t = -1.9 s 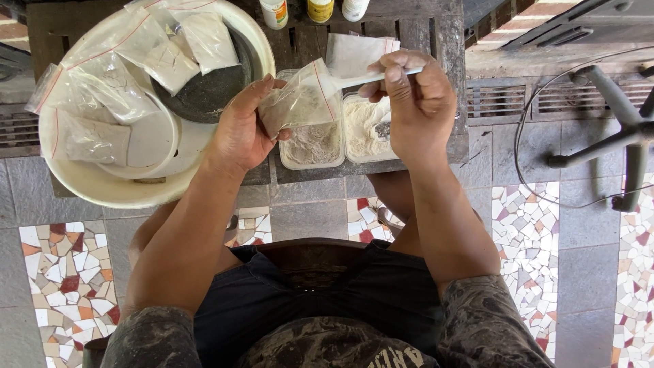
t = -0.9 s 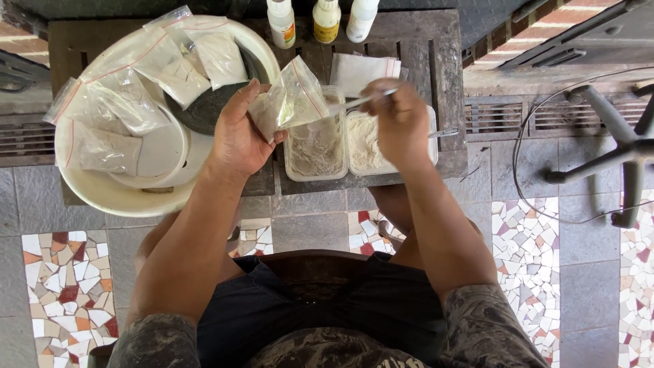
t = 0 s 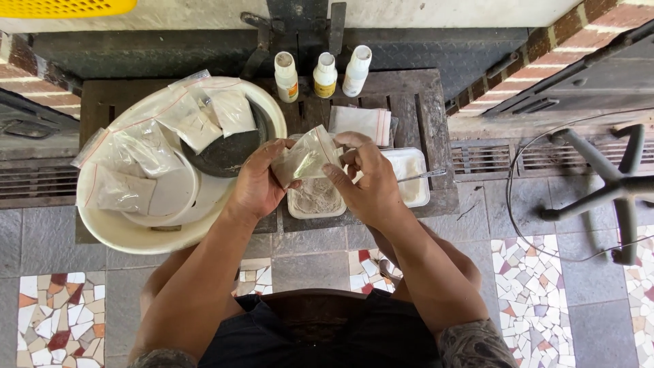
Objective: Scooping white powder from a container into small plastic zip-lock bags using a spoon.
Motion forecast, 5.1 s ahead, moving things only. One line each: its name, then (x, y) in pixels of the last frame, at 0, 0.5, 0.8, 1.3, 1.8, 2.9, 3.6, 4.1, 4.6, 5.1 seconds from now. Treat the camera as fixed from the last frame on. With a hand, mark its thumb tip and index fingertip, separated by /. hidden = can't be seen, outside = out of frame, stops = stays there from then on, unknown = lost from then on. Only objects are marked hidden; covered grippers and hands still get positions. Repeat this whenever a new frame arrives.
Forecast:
small zip-lock bag of powder: (308, 156) (312, 155) (311, 150) (317, 150) (322, 149) (318, 160) (307, 160) (308, 170) (306, 173) (304, 179)
left hand: (280, 142)/(293, 144) (292, 149)/(301, 145) (288, 141)/(300, 143) (306, 164)/(305, 148) (287, 142)/(298, 151) (286, 145)/(316, 156) (282, 137)/(297, 150) (291, 139)/(308, 160) (299, 147)/(299, 162) (301, 150)/(297, 167)
right hand: (327, 166)/(339, 139) (332, 159)/(337, 167) (342, 151)/(341, 162) (349, 147)/(348, 155) (349, 147)/(356, 154) (335, 156)/(345, 162) (327, 164)/(331, 160) (328, 183)/(323, 177) (324, 193)/(325, 182) (321, 194)/(337, 197)

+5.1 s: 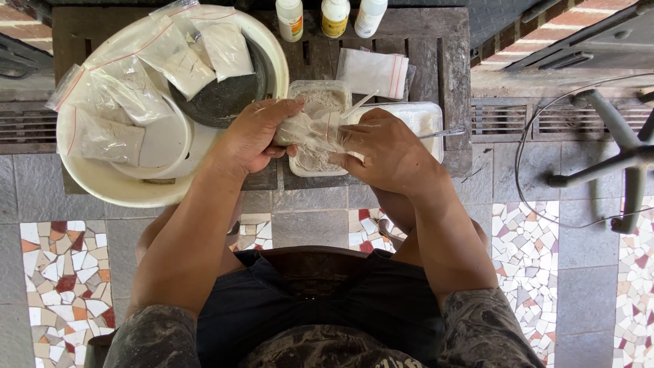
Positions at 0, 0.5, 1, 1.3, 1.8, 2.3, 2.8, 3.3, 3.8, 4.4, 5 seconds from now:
small zip-lock bag of powder: (310, 133) (307, 134) (308, 133) (309, 131) (309, 128) (308, 125) (297, 111) (289, 103) stops
white plastic spoon: (354, 108) (354, 108) (354, 108) (354, 108) (354, 108) (354, 108) (354, 108) (348, 104) (344, 100) (339, 118) (336, 120)
left hand: (307, 99)/(302, 119) (304, 102)/(301, 120) (309, 102)/(306, 121) (307, 105)/(298, 116) (309, 97)/(294, 115) (307, 105)/(294, 112) (286, 94)/(278, 97) (275, 87)/(270, 93) stops
right hand: (329, 151)/(346, 155) (321, 163)/(335, 158) (325, 158)/(323, 151) (323, 159)/(322, 150) (325, 156)/(323, 146) (330, 152)/(331, 142) (357, 107)/(375, 70) (358, 98)/(352, 92) (351, 99)/(349, 92) (329, 118)/(328, 113) (342, 112)/(337, 108)

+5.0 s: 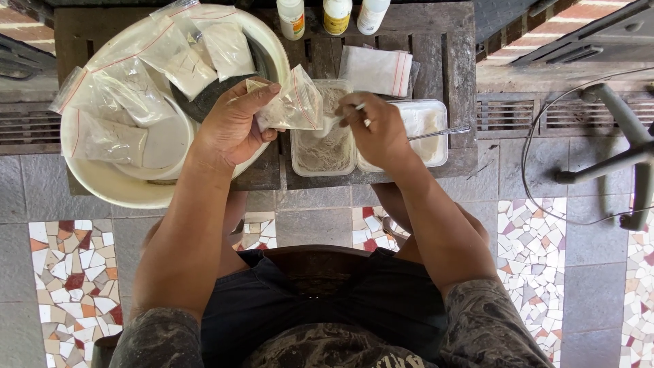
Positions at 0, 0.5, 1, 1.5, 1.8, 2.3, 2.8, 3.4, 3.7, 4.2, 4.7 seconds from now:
small zip-lock bag of powder: (292, 102) (294, 103) (293, 104) (293, 104) (293, 103) (292, 104) (294, 101) (300, 105) (301, 106) (292, 93) (278, 80)
white plastic spoon: (338, 119) (349, 97) (351, 92) (350, 95) (346, 100) (353, 97) (402, 78) (390, 91) (376, 99) (388, 92) (351, 97)
left hand: (278, 86)/(272, 90) (279, 85)/(273, 92) (279, 87)/(273, 92) (279, 88)/(273, 92) (278, 86)/(273, 91) (278, 86)/(272, 91) (282, 86)/(269, 93) (289, 91)/(278, 96) (291, 90)/(284, 99) (268, 72)/(278, 82) (252, 65)/(263, 70)
right hand: (344, 110)/(340, 106) (362, 93)/(356, 90) (372, 88)/(362, 82) (368, 91)/(357, 88) (362, 94)/(354, 91) (372, 90)/(364, 85) (445, 67)/(438, 59) (432, 83)/(423, 75) (408, 96)/(399, 88) (429, 92)/(423, 86) (373, 93)/(363, 87)

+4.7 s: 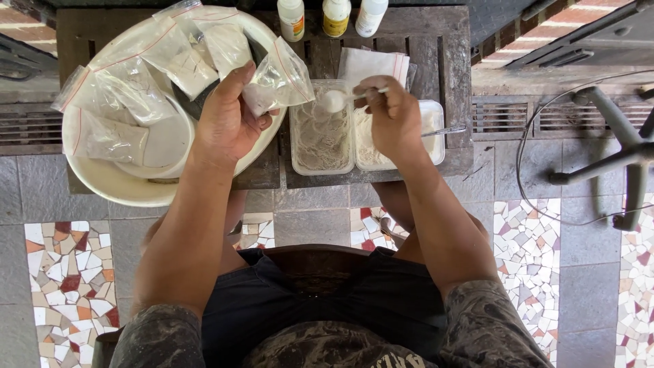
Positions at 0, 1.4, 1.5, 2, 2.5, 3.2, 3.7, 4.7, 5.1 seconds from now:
small zip-lock bag of powder: (279, 80) (288, 88) (289, 89) (297, 97) (306, 100) (248, 59) (258, 72) (269, 65) (273, 72)
white plastic spoon: (350, 96) (366, 90) (380, 85) (385, 83) (347, 101) (350, 95) (337, 104) (353, 102) (338, 113)
left hand: (253, 65)/(264, 69) (263, 71)/(267, 83) (266, 72)/(262, 85) (278, 79)/(270, 92) (283, 78)/(286, 93) (230, 62)/(263, 67) (237, 60)/(275, 65) (234, 59)/(266, 58) (237, 64)/(270, 68)
right hand: (371, 93)/(362, 87) (391, 83)/(384, 75) (404, 78)/(400, 71) (428, 80)/(420, 74) (373, 111)/(370, 105) (376, 89)/(365, 90) (352, 102)/(344, 98) (373, 97)/(361, 94) (356, 110)/(341, 107)

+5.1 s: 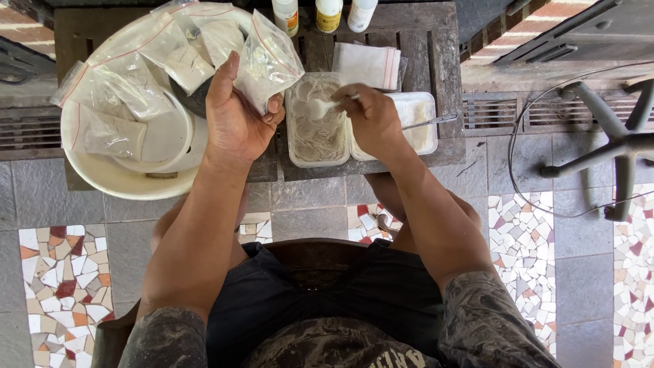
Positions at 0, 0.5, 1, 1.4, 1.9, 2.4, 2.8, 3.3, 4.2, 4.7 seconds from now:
small zip-lock bag of powder: (269, 62) (268, 57) (272, 55) (275, 59) (276, 65) (291, 81) (296, 87) (304, 90) (291, 82) (312, 97)
white plastic spoon: (332, 104) (335, 98) (343, 84) (340, 85) (376, 67) (382, 63) (379, 65) (349, 75) (348, 90) (348, 90)
left hand: (234, 54)/(265, 59) (234, 49)/(263, 54) (237, 46)/(267, 54) (241, 46)/(271, 57) (248, 50)/(263, 53) (269, 60)/(255, 85) (273, 67)/(269, 81) (274, 65)/(285, 82) (254, 61)/(269, 74) (281, 75)/(302, 84)
right hand: (350, 101)/(335, 98) (353, 94)/(343, 95) (360, 85)/(353, 82) (358, 90)/(348, 82) (409, 63)/(403, 57) (430, 62)/(425, 53) (421, 66)/(414, 57) (383, 88)/(376, 82) (362, 80)/(370, 63) (330, 101)/(337, 106)

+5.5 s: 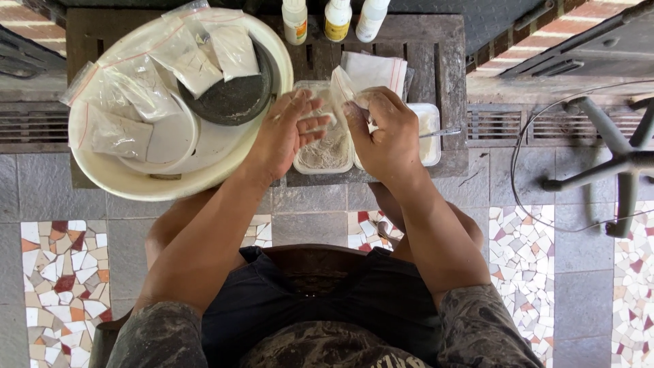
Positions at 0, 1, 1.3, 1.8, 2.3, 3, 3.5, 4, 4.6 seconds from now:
small zip-lock bag of powder: (342, 94) (327, 92) (330, 94) (327, 93) (316, 104) (313, 119) (308, 106) (304, 98) (299, 94)
white plastic spoon: (355, 105) (355, 105) (355, 105) (355, 105) (355, 105) (355, 105) (355, 105) (347, 108) (335, 110)
left hand: (302, 92)/(313, 93) (283, 80)/(302, 78) (295, 87)/(311, 86) (291, 78)/(306, 85) (286, 76)/(310, 93) (299, 84)/(310, 105) (288, 81)/(297, 91) (283, 75)/(293, 85) (277, 70)/(288, 82)
right hand: (343, 104)/(354, 107) (363, 88)/(362, 100) (368, 90)/(368, 93) (364, 90)/(367, 89) (339, 106)/(341, 109) (331, 134)/(320, 124) (382, 86)/(373, 75) (355, 110)/(357, 97) (349, 106)/(344, 101)

